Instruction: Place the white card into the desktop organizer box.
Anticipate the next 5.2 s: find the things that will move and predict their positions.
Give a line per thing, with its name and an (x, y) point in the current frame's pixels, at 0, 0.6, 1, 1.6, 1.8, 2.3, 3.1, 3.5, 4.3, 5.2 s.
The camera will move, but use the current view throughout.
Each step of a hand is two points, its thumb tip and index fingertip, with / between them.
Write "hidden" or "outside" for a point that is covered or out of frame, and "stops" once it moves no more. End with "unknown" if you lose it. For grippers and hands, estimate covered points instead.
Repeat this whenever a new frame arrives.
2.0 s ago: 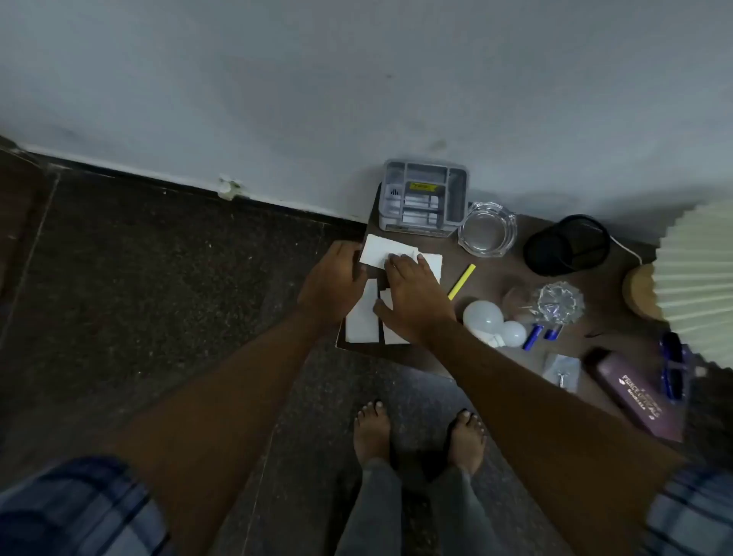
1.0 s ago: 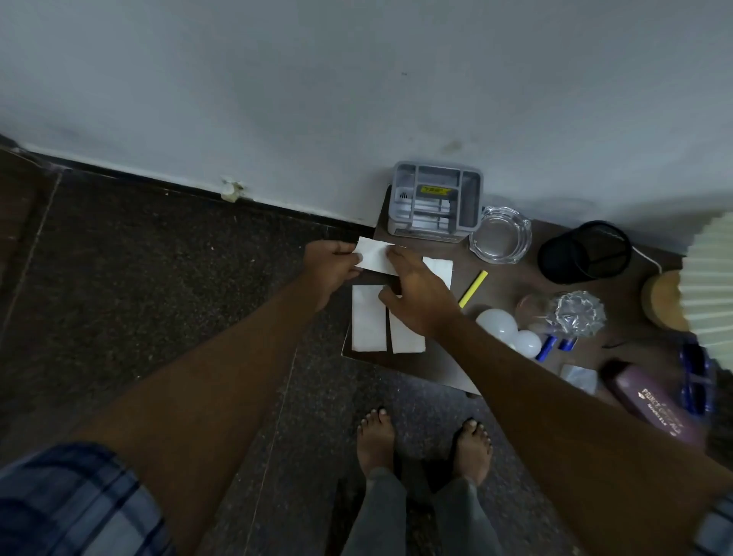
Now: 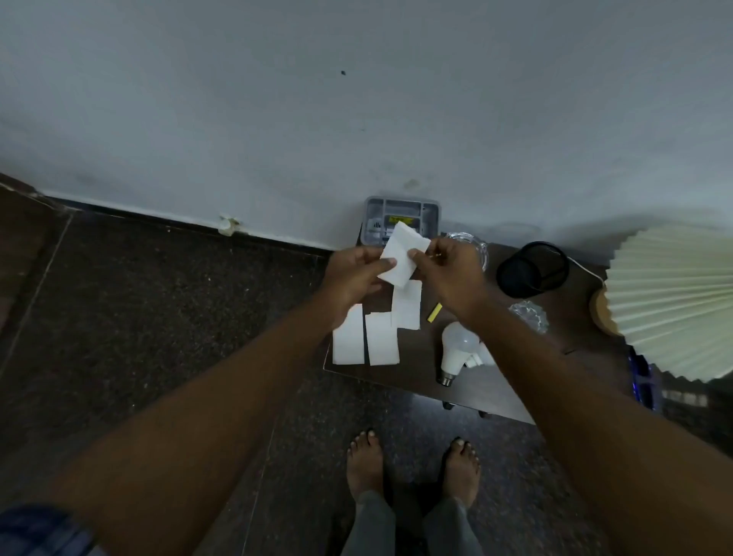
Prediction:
white card: (403, 253) (408, 190) (405, 194) (402, 205) stops
white card: (348, 335) (348, 335) (348, 335) (348, 335) (348, 335) (348, 335) (349, 332) (348, 330) (361, 283) (375, 205)
left hand: (393, 263)/(388, 257) (397, 192)/(395, 182) (393, 200)/(394, 190) (385, 203)/(387, 187) (382, 202)/(383, 187) (361, 252)/(362, 240) (335, 321)/(331, 311) (337, 318)/(331, 314) (352, 274)/(354, 268) (360, 214)/(365, 204)
right hand: (416, 253)/(422, 264) (420, 187)/(418, 188) (417, 192)/(414, 193) (410, 205)/(411, 199) (414, 203)/(416, 194) (399, 244)/(402, 238) (361, 323)/(364, 309) (354, 332)/(359, 307) (371, 276)/(380, 283) (370, 204)/(371, 205)

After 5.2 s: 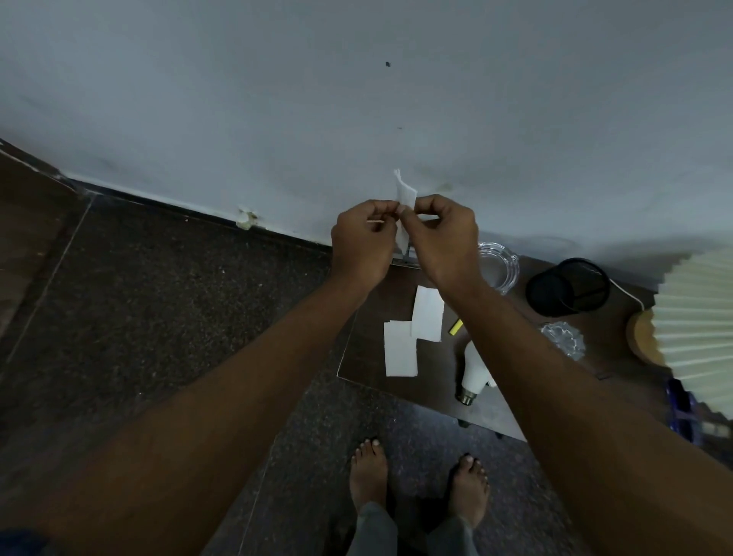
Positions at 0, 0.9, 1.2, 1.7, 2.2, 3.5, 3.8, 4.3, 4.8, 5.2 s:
white card: (404, 209) (404, 207) (406, 214) (396, 224) stops
white card: (400, 349) (400, 349) (400, 349) (400, 349) (400, 349) (377, 339) (367, 332) (365, 331) (365, 328) (403, 316)
left hand: (389, 217)/(395, 207) (386, 221)/(397, 205) (383, 234)/(396, 216) (369, 250)/(376, 232) (373, 298)/(376, 283) (363, 321)/(355, 306) (361, 321)/(355, 312) (352, 320)/(352, 317) (353, 317)/(353, 311) (394, 302)/(395, 298)
right hand: (402, 208)/(402, 209) (407, 238)/(402, 212) (411, 246)/(402, 230) (403, 254)/(401, 229) (402, 291)/(402, 278) (381, 336)/(381, 311) (368, 328)/(369, 305) (370, 331)/(377, 309) (378, 318)/(379, 310) (401, 301)/(402, 303)

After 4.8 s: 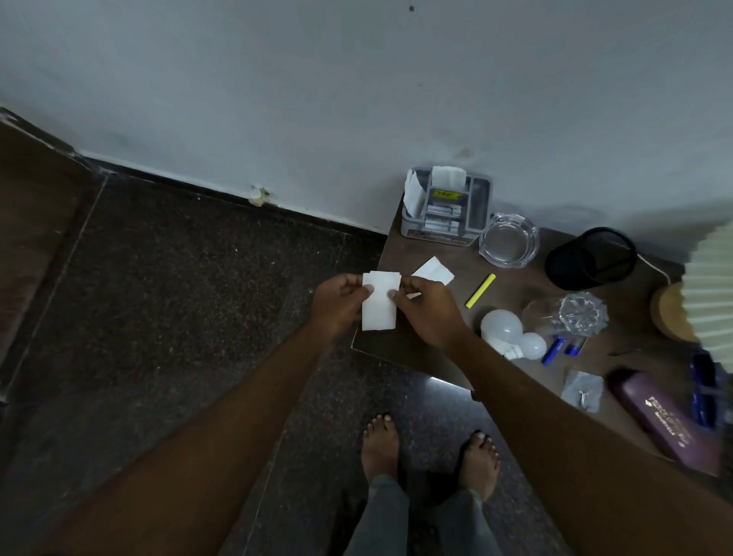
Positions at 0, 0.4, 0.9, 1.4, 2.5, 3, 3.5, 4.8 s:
white card: (380, 300) (421, 287) (467, 238) (460, 178) (450, 198) stops
white card: (432, 274) (432, 274) (432, 274) (432, 274) (432, 274) (432, 274) (427, 282) (388, 281)
left hand: (368, 288)/(368, 283) (411, 272)/(411, 268) (454, 222)/(452, 218) (440, 178)/(440, 171) (434, 187)/(440, 173) (426, 227)/(431, 219) (409, 286)/(404, 274) (378, 280)/(378, 280)
right hand: (393, 289)/(394, 282) (418, 270)/(419, 273) (480, 235)/(497, 248) (471, 180)/(476, 183) (459, 193)/(463, 182) (459, 218)/(465, 208) (430, 282)/(441, 264) (400, 279)/(418, 260)

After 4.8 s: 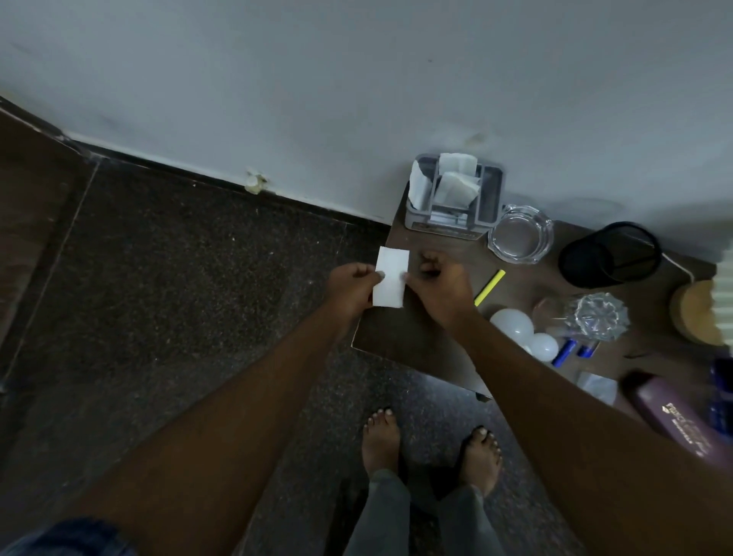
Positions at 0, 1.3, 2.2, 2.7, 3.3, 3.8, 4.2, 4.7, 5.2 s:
white card: (391, 277) (529, 185) (508, 175) (496, 183) (498, 190) stops
yellow marker: (489, 288) (489, 288) (489, 288) (489, 288) (489, 288) (493, 289) (486, 293) (477, 290) (466, 252)
left hand: (380, 275)/(380, 276) (492, 201)/(502, 181) (484, 195)/(501, 171) (486, 201)/(490, 172) (484, 231)/(490, 206) (473, 307)/(474, 296) (487, 303)/(481, 306) (466, 296)/(470, 296) (446, 267)/(446, 258)
right hand: (404, 275)/(423, 255) (517, 206)/(518, 189) (520, 208)/(502, 171) (505, 214)/(495, 181) (504, 237)/(504, 218) (513, 285)/(506, 278) (505, 289)/(496, 282) (505, 282)/(502, 278) (487, 250)/(488, 241)

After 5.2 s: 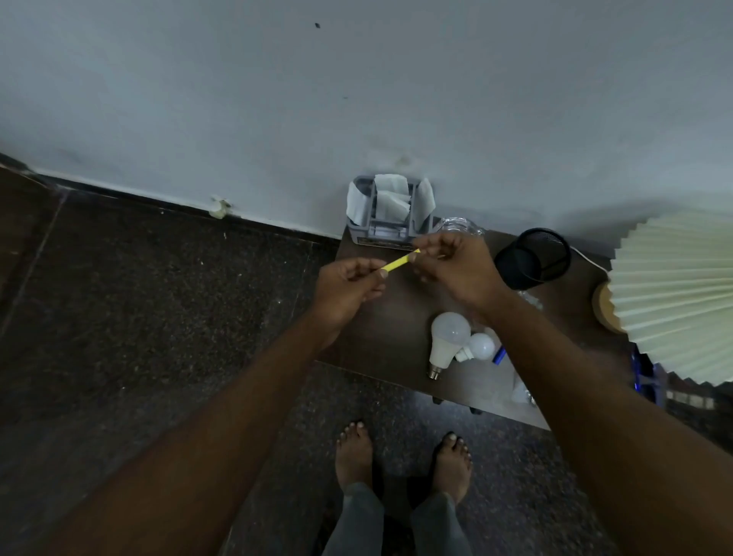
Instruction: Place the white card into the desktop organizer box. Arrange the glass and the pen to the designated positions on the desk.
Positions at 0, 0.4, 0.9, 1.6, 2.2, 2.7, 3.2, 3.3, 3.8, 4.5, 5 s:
yellow marker: (400, 261) (393, 217) (394, 224) (398, 233) stops
clear drinking glass: (528, 303) (528, 303) (528, 303) (528, 303) (528, 303) (528, 303) (528, 303) (528, 303) (528, 303) (519, 316) (523, 317)
left hand: (382, 276)/(383, 268) (370, 250)/(370, 242) (369, 260)/(368, 250) (355, 266)/(354, 253) (368, 266)/(348, 226) (365, 269)/(353, 235) (372, 287)/(363, 269) (388, 293)/(381, 277) (477, 300)/(477, 285) (509, 285)/(511, 296) (516, 293)/(526, 306)
right hand: (415, 259)/(417, 250) (402, 211)/(409, 205) (395, 220)/(399, 216) (418, 234)/(432, 219) (393, 259)/(422, 225) (388, 268)/(413, 239) (407, 278)/(434, 245) (421, 282)/(447, 250) (532, 307)/(561, 278) (556, 298)/(533, 303) (552, 287)/(521, 305)

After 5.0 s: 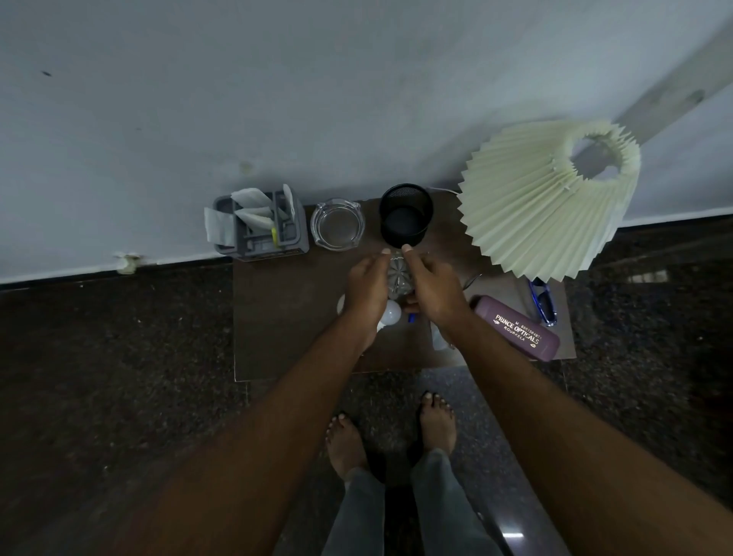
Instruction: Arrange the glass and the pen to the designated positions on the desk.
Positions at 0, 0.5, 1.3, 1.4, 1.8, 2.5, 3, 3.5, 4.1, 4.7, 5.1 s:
clear drinking glass: (397, 276) (408, 289) (375, 268) (368, 261) (338, 222) (326, 210) stops
left hand: (389, 255)/(402, 264) (395, 269)/(399, 261) (374, 288)/(363, 245) (366, 287)/(353, 238) (344, 251)/(325, 202) (331, 225)/(316, 191) (330, 222)/(311, 183) (315, 232)/(297, 201) (381, 283)/(383, 273) (413, 280)/(415, 281) (421, 281)/(411, 281)
right hand: (404, 241)/(392, 266) (408, 264)/(410, 268) (376, 299)/(380, 244) (365, 295)/(370, 237) (327, 250)/(344, 201) (324, 231)/(335, 194) (321, 229)/(335, 191) (336, 232)/(355, 188) (399, 278)/(407, 264) (436, 287)/(435, 294) (431, 287)/(435, 298)

